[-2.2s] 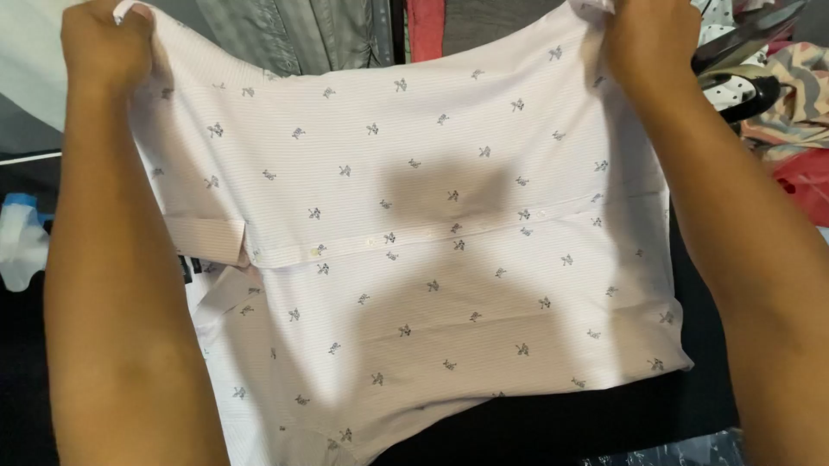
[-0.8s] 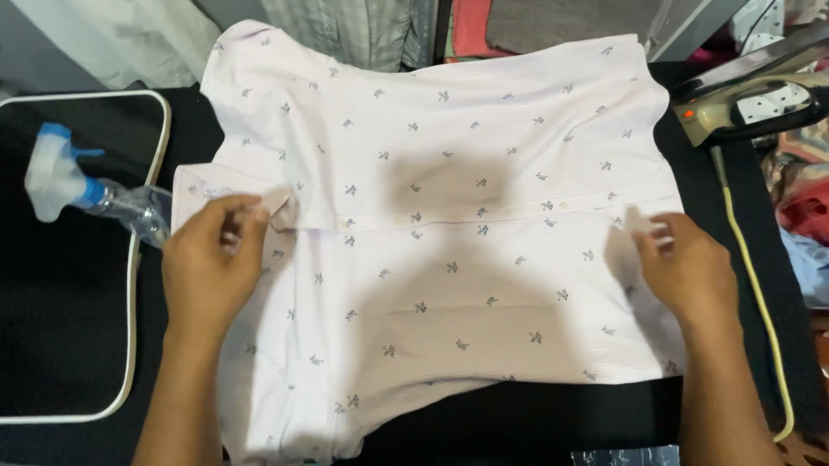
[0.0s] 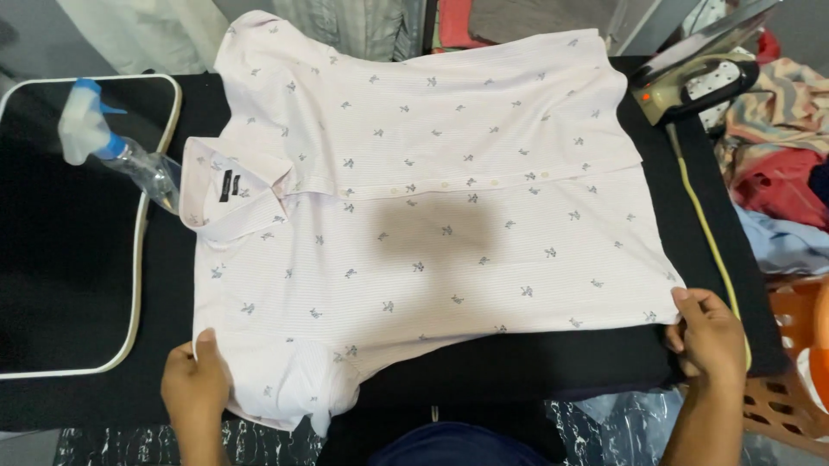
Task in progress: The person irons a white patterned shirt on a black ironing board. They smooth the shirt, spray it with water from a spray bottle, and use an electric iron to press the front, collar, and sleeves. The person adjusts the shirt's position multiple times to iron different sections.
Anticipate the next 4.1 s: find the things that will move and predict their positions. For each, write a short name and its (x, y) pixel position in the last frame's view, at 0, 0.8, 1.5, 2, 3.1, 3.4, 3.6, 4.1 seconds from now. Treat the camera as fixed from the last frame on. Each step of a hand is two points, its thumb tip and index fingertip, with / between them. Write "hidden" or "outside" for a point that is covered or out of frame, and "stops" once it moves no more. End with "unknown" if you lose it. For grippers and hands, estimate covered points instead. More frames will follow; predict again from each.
white patterned shirt: (440, 188) (446, 204) stops
left hand: (205, 335)/(208, 351) (207, 360)/(206, 379) unknown
right hand: (677, 288)/(679, 302) (684, 315)/(682, 335) (667, 223)/(670, 196) (654, 163)/(653, 164) (636, 200)/(643, 198) (638, 190)/(644, 186) (646, 192)/(660, 171) (632, 223)/(639, 189)

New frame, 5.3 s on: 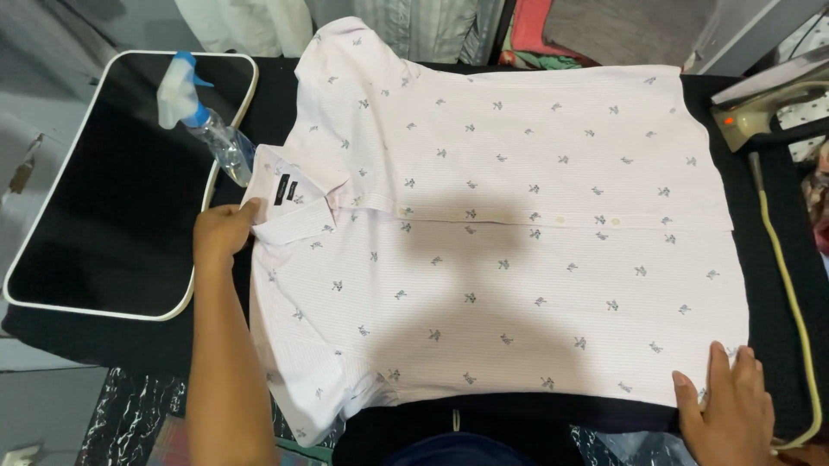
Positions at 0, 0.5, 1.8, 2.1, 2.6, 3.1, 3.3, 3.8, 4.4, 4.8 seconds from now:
clear spray bottle with blue and white nozzle: (214, 132) (214, 132) (115, 120) (147, 131) (96, 112) stops
left hand: (255, 202)/(254, 220) (258, 211)/(244, 219) (134, 119)/(92, 103) (144, 139)/(102, 164) (302, 125)/(285, 113) (284, 141)/(257, 146) (285, 146)/(257, 148) outside/(345, 5) outside outside
right hand: (680, 379)/(717, 345) (697, 380)/(737, 353) (684, 342)/(722, 345) (734, 337)/(774, 325) (716, 218)/(742, 189) (701, 212)/(725, 188) (704, 210)/(727, 185) (712, 203)/(747, 171) (449, 13)/outside (353, 30)/(370, 47)

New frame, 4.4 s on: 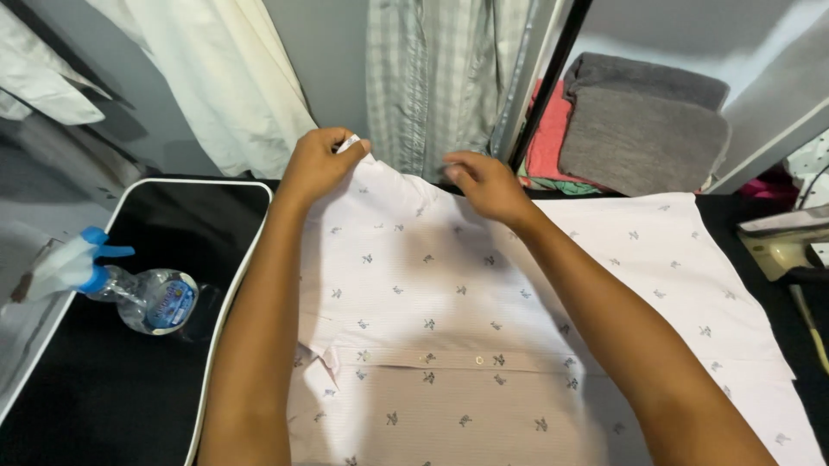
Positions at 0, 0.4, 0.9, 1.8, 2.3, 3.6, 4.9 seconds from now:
white patterned shirt: (512, 362) (505, 363) (492, 356) (496, 353) (492, 359) (507, 361) (507, 343)
left hand: (362, 148)/(358, 156) (344, 147)/(342, 162) (333, 184)/(334, 196) (336, 203)/(341, 193) (322, 162)/(324, 158) (351, 142)/(312, 149) (319, 212)/(314, 227)
right hand: (452, 173)/(441, 158) (366, 185)/(380, 193) (359, 164)/(348, 156) (359, 175)/(352, 164) (344, 181)/(327, 178) (399, 105)/(408, 71) (622, 211)/(634, 189)

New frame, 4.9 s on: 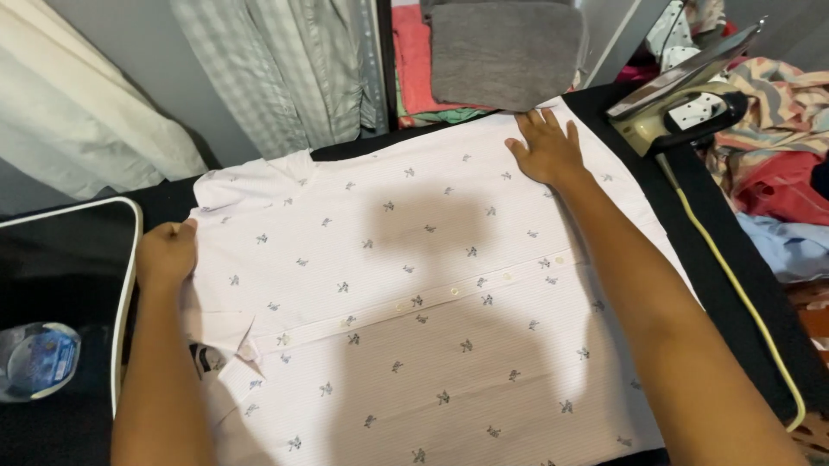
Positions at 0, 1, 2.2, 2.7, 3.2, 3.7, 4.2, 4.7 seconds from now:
clear spray bottle with blue and white nozzle: (32, 360) (32, 360) (32, 360) outside (96, 346) (355, 336) (330, 380) outside
left hand: (190, 222)/(192, 240) outside outside outside (134, 333)/(134, 284) (419, 345)/(423, 328) (410, 405)/(408, 387) outside
right hand: (509, 139)/(518, 113) (660, 381)/(677, 339) (706, 391)/(699, 369) (740, 421)/(725, 403) (794, 438)/(776, 421) outside outside (797, 416)/(770, 392)

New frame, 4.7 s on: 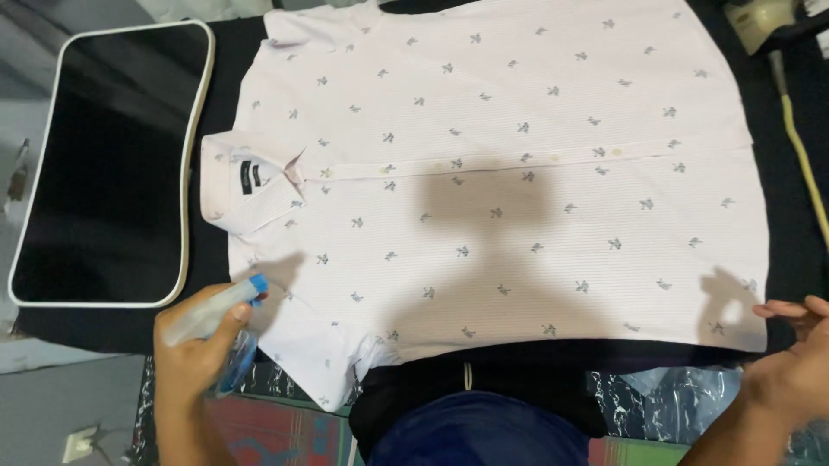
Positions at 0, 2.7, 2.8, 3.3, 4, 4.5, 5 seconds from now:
electric iron with black handle: (772, 21) (826, 106) (738, 189) (721, 217) (728, 239) (756, 257) (756, 251)
left hand: (246, 305)/(253, 292) (295, 212)/(264, 146) (356, 210)/(323, 142) (479, 233)/(461, 169) (473, 241)/(461, 171) (589, 388)/(625, 317) (550, 368)/(598, 323)
right hand: (828, 321)/(808, 300) outside (718, 165)/(759, 163) (683, 178)/(731, 183) (690, 213)/(740, 215) (741, 199)/(796, 228) (730, 206)/(783, 227)

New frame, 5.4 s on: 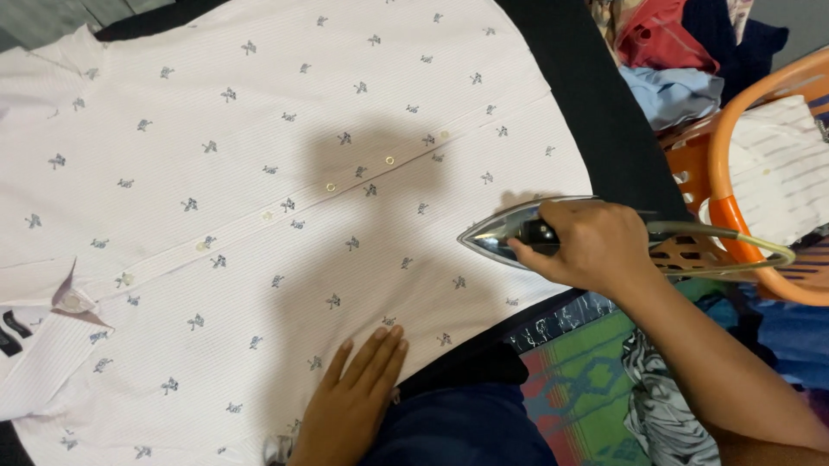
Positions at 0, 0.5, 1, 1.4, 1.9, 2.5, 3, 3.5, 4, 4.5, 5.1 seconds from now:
electric iron with black handle: (551, 236) (526, 249) (498, 268) (486, 283) (470, 288) (478, 212) (493, 179) (502, 193) (476, 241) (439, 337) (413, 312)
left hand: (393, 384)/(406, 342) (329, 432)/(340, 404) (311, 442)/(307, 431) (307, 443)/(303, 443) (304, 453)/(298, 450) (237, 386)/(188, 334) (236, 387)/(187, 335) (231, 390)/(179, 335) (225, 379)/(173, 332) (198, 381)/(160, 347) outside
right hand: (514, 240)/(556, 239) (489, 256)/(527, 251) (463, 287)/(495, 275) (452, 316)/(477, 306) (426, 321)/(458, 305) (437, 193)/(482, 191) (452, 144)/(498, 150) (462, 176)/(506, 169) (433, 233)/(473, 229) (401, 387)/(435, 370) (366, 353)/(400, 326)

